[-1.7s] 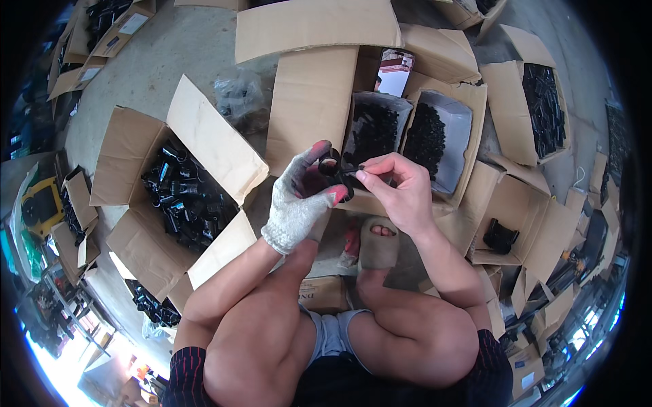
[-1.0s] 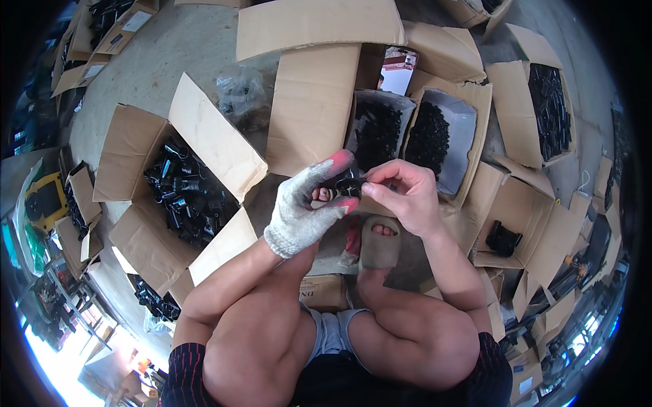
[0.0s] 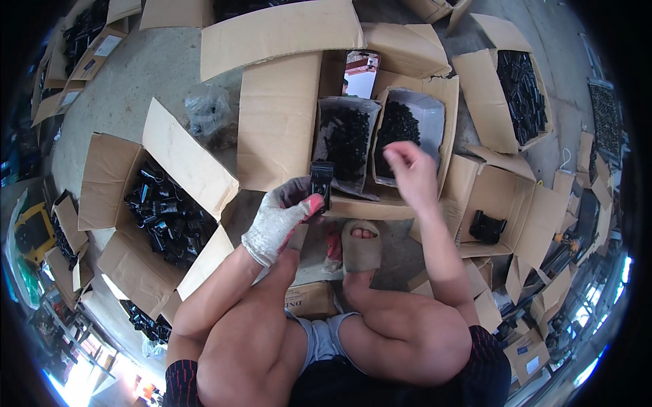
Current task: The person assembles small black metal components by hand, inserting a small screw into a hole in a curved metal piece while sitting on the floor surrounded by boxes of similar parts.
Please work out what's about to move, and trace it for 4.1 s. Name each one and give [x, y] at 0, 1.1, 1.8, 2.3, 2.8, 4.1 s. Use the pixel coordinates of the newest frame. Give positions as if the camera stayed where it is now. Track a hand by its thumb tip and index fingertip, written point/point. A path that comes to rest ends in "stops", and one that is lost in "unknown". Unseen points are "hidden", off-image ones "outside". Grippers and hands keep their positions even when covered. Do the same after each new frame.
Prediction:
left hand: [319, 198]/[320, 185] [329, 203]/[317, 183] stops
right hand: [388, 153]/[387, 149] [337, 193]/[340, 186] [334, 193]/[339, 183] [340, 190]/[339, 182] stops

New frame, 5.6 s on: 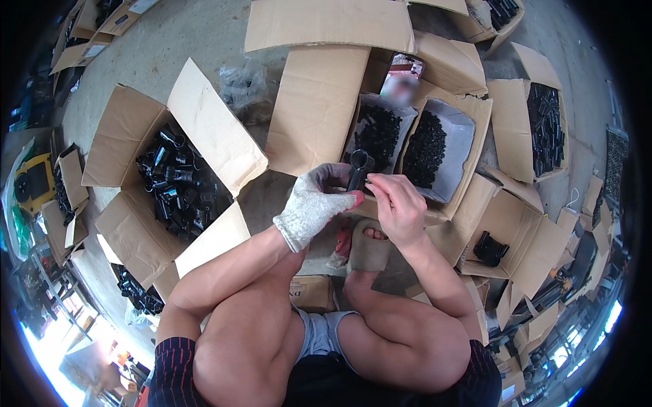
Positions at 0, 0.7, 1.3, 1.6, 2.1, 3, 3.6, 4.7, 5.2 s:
right hand: [373, 184]/[375, 178] [362, 186]/[367, 179] [365, 190]/[362, 180] [362, 189]/[366, 179] [359, 186]/[369, 184] [369, 183]/[369, 172] [370, 185]/[371, 175] [369, 184]/[375, 176] [358, 184]/[368, 184]

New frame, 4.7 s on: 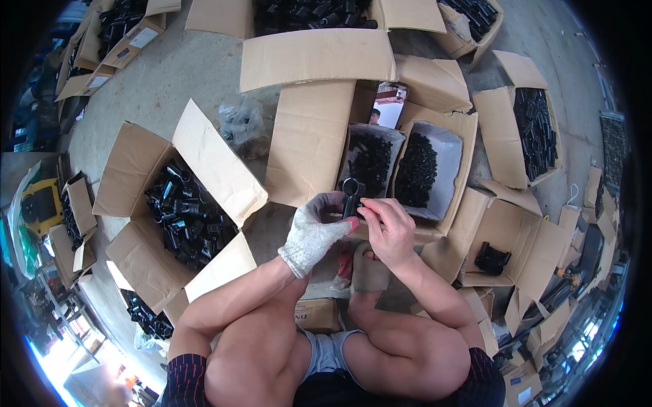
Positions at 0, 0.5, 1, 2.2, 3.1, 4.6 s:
black metal pipe clamp: [351, 197] [345, 200] [341, 199] [344, 201] [349, 202] [184, 219]
left hand: [355, 220]/[343, 200] [348, 224]/[336, 199] [342, 224]/[335, 204] [343, 226]/[336, 203] [351, 227]/[341, 202] [175, 205]/[175, 201]
right hand: [362, 210]/[367, 202] [352, 211]/[362, 209] [350, 216]/[359, 211] [353, 219]/[362, 214] [355, 217]/[371, 216] [472, 248]/[484, 247]

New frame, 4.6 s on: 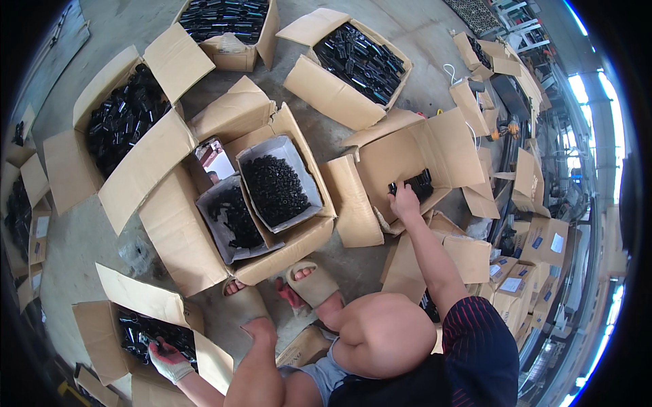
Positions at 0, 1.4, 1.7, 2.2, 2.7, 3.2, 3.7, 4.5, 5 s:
curved black metal clamp half: hidden [390, 192] [278, 253] [207, 264] [226, 263] [235, 262] [231, 272] stops
curved black metal clamp half: hidden [400, 184] [283, 234] [264, 237] [231, 250] [239, 255] [236, 267] stops
left hand: [148, 341]/[148, 338] [197, 300]/[165, 285] [271, 280]/[237, 241] [207, 269]/[196, 245] [221, 266]/[218, 247] [229, 264]/[223, 249] [225, 275]/[218, 258] stops
right hand: [391, 197]/[401, 187] [392, 189]/[393, 174] [288, 234]/[276, 221] [264, 234]/[259, 232] [252, 252]/[233, 240] [256, 260]/[237, 248] [245, 251]/[236, 240] [238, 208]/[242, 205] [238, 210]/[240, 206]

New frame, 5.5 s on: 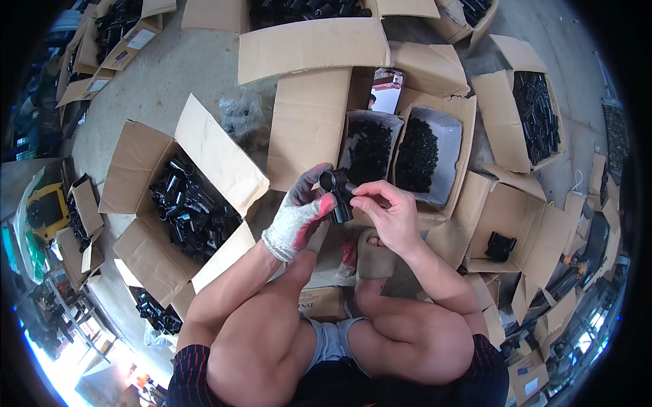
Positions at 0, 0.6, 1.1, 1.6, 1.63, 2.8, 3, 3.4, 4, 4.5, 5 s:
curved black metal clamp half: [333, 195] [345, 196] [350, 206] [360, 194] [360, 194] [352, 194] [347, 187] [351, 183] [351, 188] stops
curved black metal clamp half: [341, 194] [351, 195] [356, 204] [366, 193] [366, 193] [358, 195] [353, 187] [356, 183] [357, 189] stops
small black screw: [351, 192] [359, 204] hidden hidden hidden hidden hidden hidden hidden hidden hidden
left hand: [330, 200]/[327, 166] [349, 220]/[340, 178] [351, 224]/[347, 186] [354, 211]/[350, 188] [353, 210]/[351, 192] [348, 214]/[346, 195] [348, 209]/[344, 192] [354, 205]/[346, 189] stops
right hand: [358, 198]/[358, 193] [365, 204]/[366, 202] [361, 205]/[360, 200] [362, 201]/[361, 203] [362, 200]/[361, 201] [412, 156]/[413, 151] [411, 161]/[412, 154] [367, 196]/[367, 186] [363, 201]/[370, 195] stops

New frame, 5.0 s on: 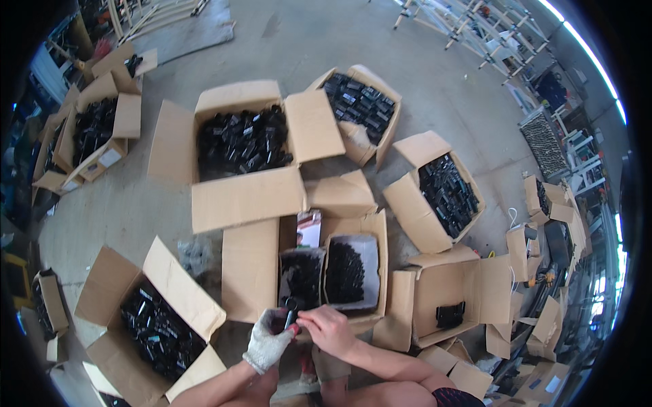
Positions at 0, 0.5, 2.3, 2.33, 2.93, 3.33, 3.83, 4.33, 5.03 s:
curved black metal clamp half: [289, 312] [293, 314] [298, 312] [297, 312] [293, 314] [288, 315] [283, 312] [174, 309] hidden
curved black metal clamp half: [294, 312] [298, 314] [304, 312] [302, 311] [298, 314] [292, 316] [287, 314] [178, 312] hidden
left hand: [298, 327]/[290, 315] [299, 328]/[291, 316] [300, 326]/[292, 314] [300, 326]/[292, 314] [298, 330]/[290, 317] [293, 331]/[287, 317] [287, 329]/[281, 315] [172, 325]/[181, 312] [257, 372]/[254, 364]
right hand: [303, 321]/[306, 316] [301, 321]/[309, 318] [299, 318]/[315, 320] [299, 318]/[315, 320] [302, 320]/[312, 324] [300, 323]/[311, 330] [290, 320]/[303, 323] [467, 294]/[467, 296] [454, 319]/[457, 306]

